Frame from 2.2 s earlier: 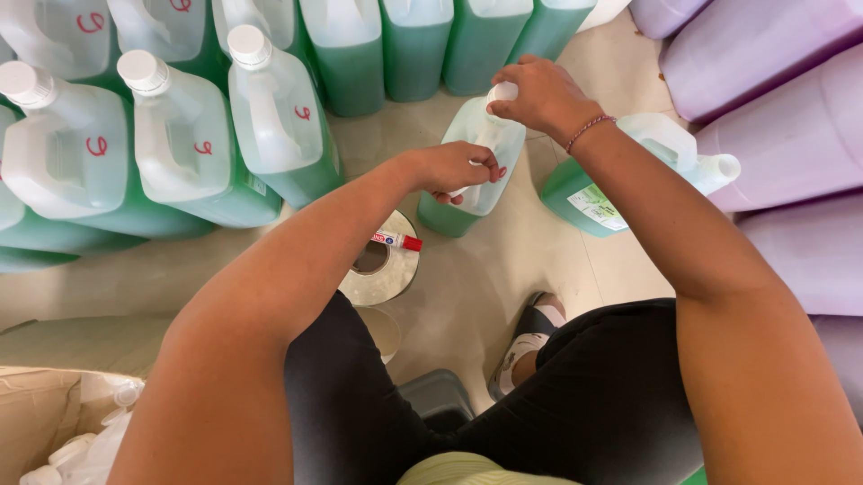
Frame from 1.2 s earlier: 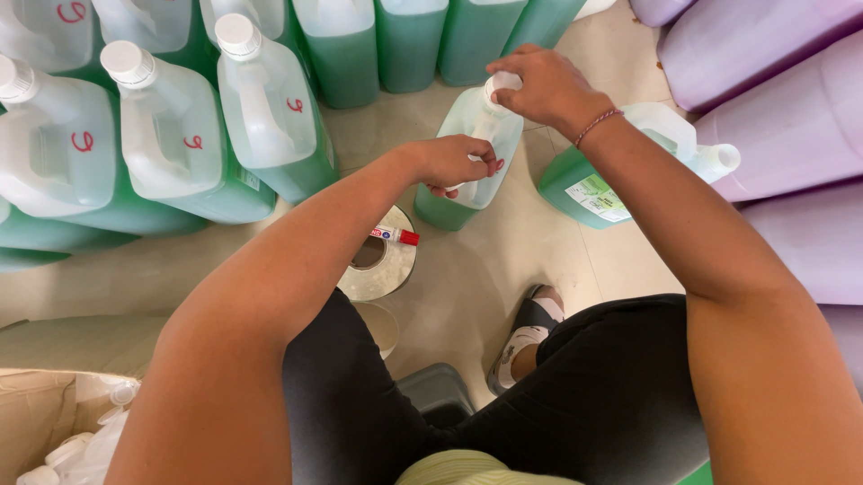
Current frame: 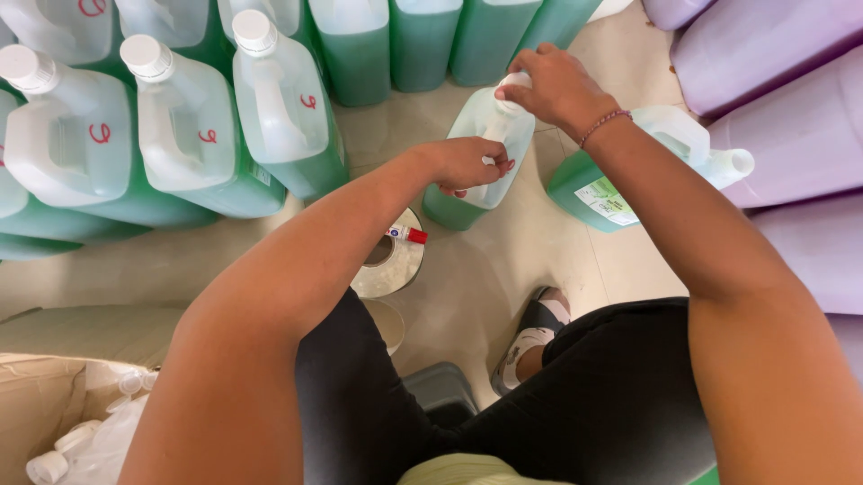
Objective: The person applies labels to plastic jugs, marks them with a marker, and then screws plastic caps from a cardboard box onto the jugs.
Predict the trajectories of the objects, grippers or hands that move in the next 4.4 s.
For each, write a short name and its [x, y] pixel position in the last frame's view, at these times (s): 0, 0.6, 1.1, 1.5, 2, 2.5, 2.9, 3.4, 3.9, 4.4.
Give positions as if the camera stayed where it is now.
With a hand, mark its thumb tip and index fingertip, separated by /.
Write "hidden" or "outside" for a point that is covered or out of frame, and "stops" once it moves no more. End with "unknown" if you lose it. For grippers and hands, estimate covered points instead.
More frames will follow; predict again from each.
plastic jug of green liquid: [480, 156] [480, 156] [480, 161] [478, 154] [479, 152] [480, 135] [478, 133] [477, 146] stops
white screw cap: [514, 88] [520, 89] [515, 93] [518, 75] [496, 75] [493, 47] [481, 50] [484, 59] [465, 66] [482, 73]
left hand: [507, 171]/[503, 171] [496, 176]/[502, 172] [501, 177]/[500, 175] [498, 179]/[497, 173] [502, 171]/[501, 165] [504, 167]/[505, 161] [500, 171]/[500, 166] [503, 190]/[500, 178] [501, 189]/[505, 175] [506, 194]/[510, 164]
right hand: [501, 92]/[515, 70] [507, 98]/[510, 67] [498, 109]/[511, 77] [498, 90]/[512, 64] [493, 92]/[510, 66] [495, 51]/[523, 48] [494, 62]/[520, 47] [497, 77]/[519, 70] [498, 76]/[516, 61] [500, 75]/[529, 67]

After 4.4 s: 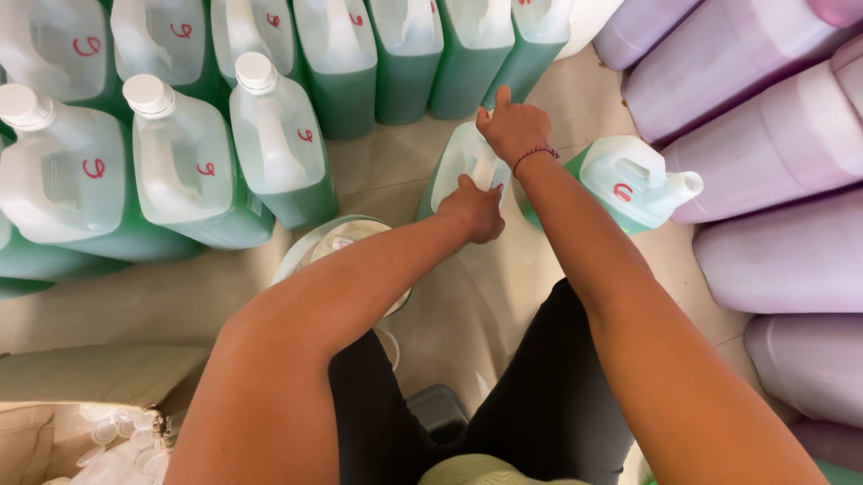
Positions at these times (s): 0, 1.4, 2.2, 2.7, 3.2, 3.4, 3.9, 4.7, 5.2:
plastic jug of green liquid: [464, 178] [456, 181] [461, 176] [461, 172] [466, 176] [460, 180] [448, 177] [364, 151] [366, 141]
white screw cap: [487, 119] [478, 118] [483, 114] [483, 109] [358, 73] stops
left hand: [493, 219]/[494, 192] [491, 224]/[488, 198] [493, 219]/[486, 198] [489, 216]/[485, 194] [491, 214]/[488, 173] [488, 188]/[471, 165] [482, 179]/[465, 183] [353, 88]/[341, 90] [422, 41]/[442, 37]
right hand: [481, 114]/[506, 107] [478, 115]/[494, 113] [478, 111]/[498, 108] [479, 104]/[499, 108] [500, 100]/[510, 115] [525, 165]/[511, 183] [482, 194]/[456, 197] [413, 140]/[398, 145] [472, 91]/[486, 50]

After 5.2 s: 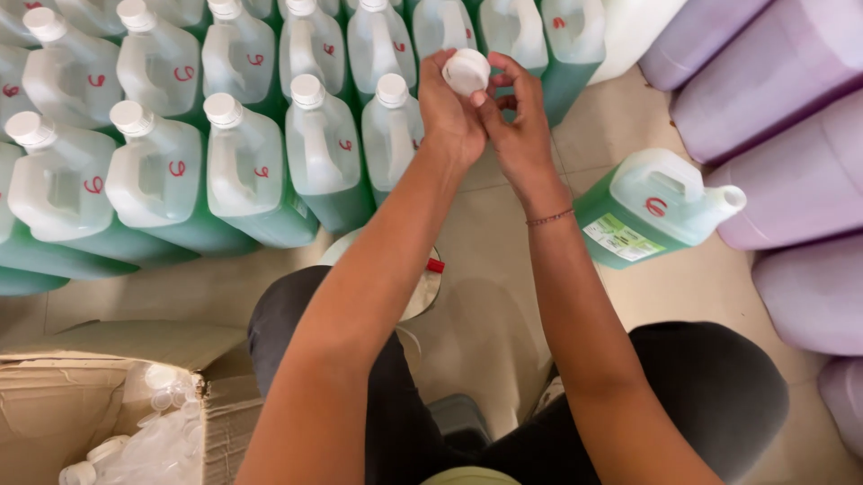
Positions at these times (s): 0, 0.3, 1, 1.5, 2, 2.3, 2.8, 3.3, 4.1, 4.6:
plastic jug of green liquid: [647, 209] [647, 209] [647, 209] [650, 218] [642, 214] [579, 208] [500, 211] stops
white screw cap: [467, 71] [471, 93] [518, 137] hidden hidden hidden hidden hidden hidden hidden
small translucent inner plug: hidden [469, 120] [644, 80] [728, 203] [718, 197] [633, 170] [537, 164] [536, 161] [532, 172] [533, 170]
left hand: [440, 55]/[459, 52] [452, 84]/[475, 84] [514, 97]/[520, 117] [645, 185]/[666, 161] [622, 186]/[636, 180] [554, 186]/[561, 176] [474, 204]/[473, 184] [531, 167]/[534, 154] [530, 173]/[524, 166] [528, 168]/[521, 164]
right hand: [480, 93]/[494, 59] [494, 101]/[500, 78] [652, 66]/[641, 80] [738, 196]/[728, 194] [721, 188]/[715, 192] [640, 163]/[635, 164] [538, 159]/[538, 161] [543, 167]/[539, 158] [544, 167]/[546, 166] [543, 164]/[543, 165]

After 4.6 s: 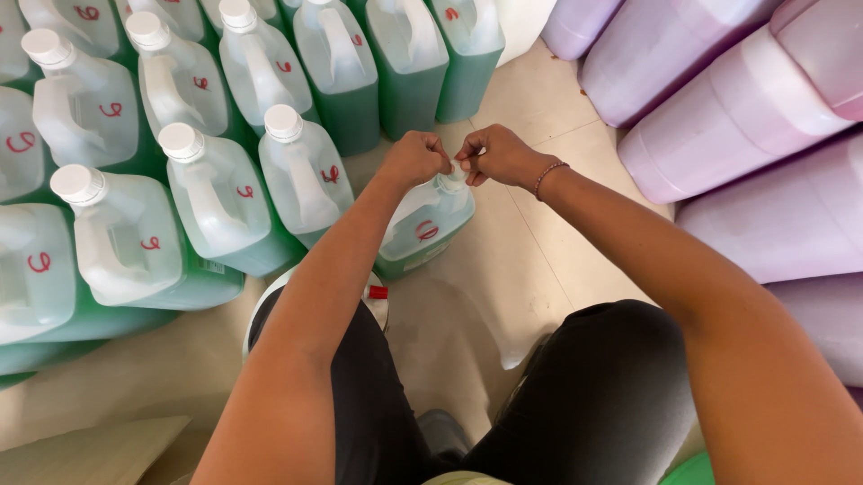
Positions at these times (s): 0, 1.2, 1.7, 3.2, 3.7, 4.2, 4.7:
white screw cap: hidden hidden hidden [446, 163] [459, 175] [453, 167] [454, 170]
left hand: [448, 170]/[441, 167] [461, 178]/[457, 173] [460, 175]/[459, 174] [432, 119]/[446, 106] [420, 204]/[412, 176] [427, 208]/[409, 193] [429, 208]/[412, 192]
right hand: [463, 163]/[463, 165] [474, 182]/[476, 174] [473, 181]/[472, 178] [438, 185]/[441, 131] [467, 185]/[446, 161] [445, 187]/[464, 162] [451, 188]/[446, 156]

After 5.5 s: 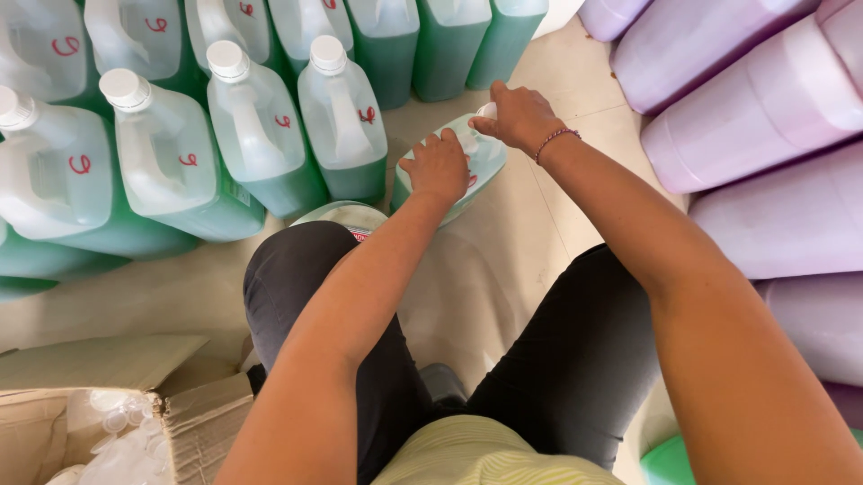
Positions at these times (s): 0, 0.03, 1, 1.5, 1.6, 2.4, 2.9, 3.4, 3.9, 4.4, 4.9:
left hand: [467, 164]/[448, 147] [466, 163]/[448, 146] [468, 169]/[451, 148] [468, 174]/[451, 151] [467, 171]/[452, 151] [465, 169]/[451, 148] [471, 175]/[454, 151] [482, 159]/[468, 125] [500, 133]/[484, 112] [494, 138]/[489, 112] [501, 127]/[484, 109]
right hand: [473, 127]/[499, 103] [473, 127]/[498, 102] [474, 126]/[506, 101] [484, 135]/[498, 105] [482, 128]/[500, 104] [475, 125]/[490, 109] [478, 132]/[488, 111] [524, 101]/[524, 102] [472, 166]/[489, 142] [474, 159]/[491, 133] [474, 158]/[490, 135]

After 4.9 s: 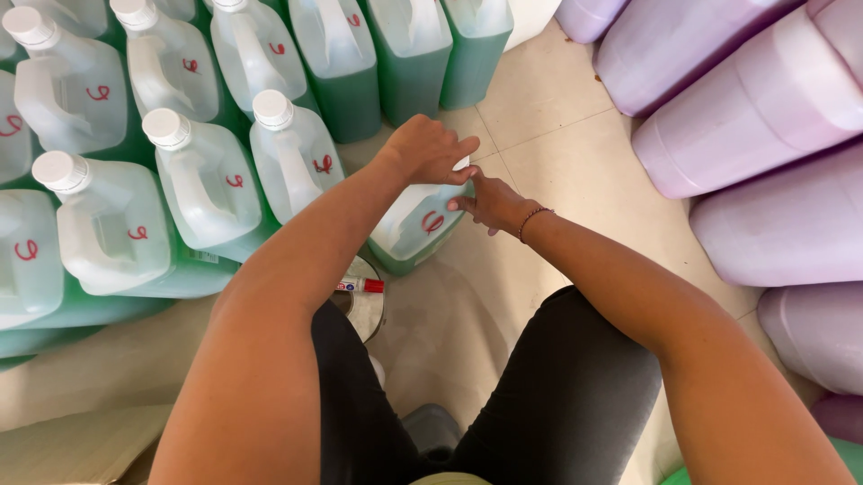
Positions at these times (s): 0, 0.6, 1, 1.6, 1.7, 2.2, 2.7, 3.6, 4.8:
white screw cap: [461, 163] [458, 161] [459, 157] [459, 159] [459, 159] [458, 158] [456, 157] [380, 170] [453, 136]
left hand: [471, 169]/[452, 151] [456, 185]/[446, 149] [466, 175]/[447, 147] [471, 162]/[447, 145] [466, 174]/[452, 145] [473, 152]/[442, 145] [455, 173]/[445, 148] [388, 150]/[389, 151] [419, 210]/[405, 186]
right hand: [444, 205]/[462, 174] [445, 204]/[465, 176] [444, 201]/[461, 171] [445, 197]/[466, 157] [445, 198]/[459, 172] [445, 198]/[467, 152] [443, 199]/[464, 170] [452, 141]/[453, 138] [446, 152]/[447, 117]

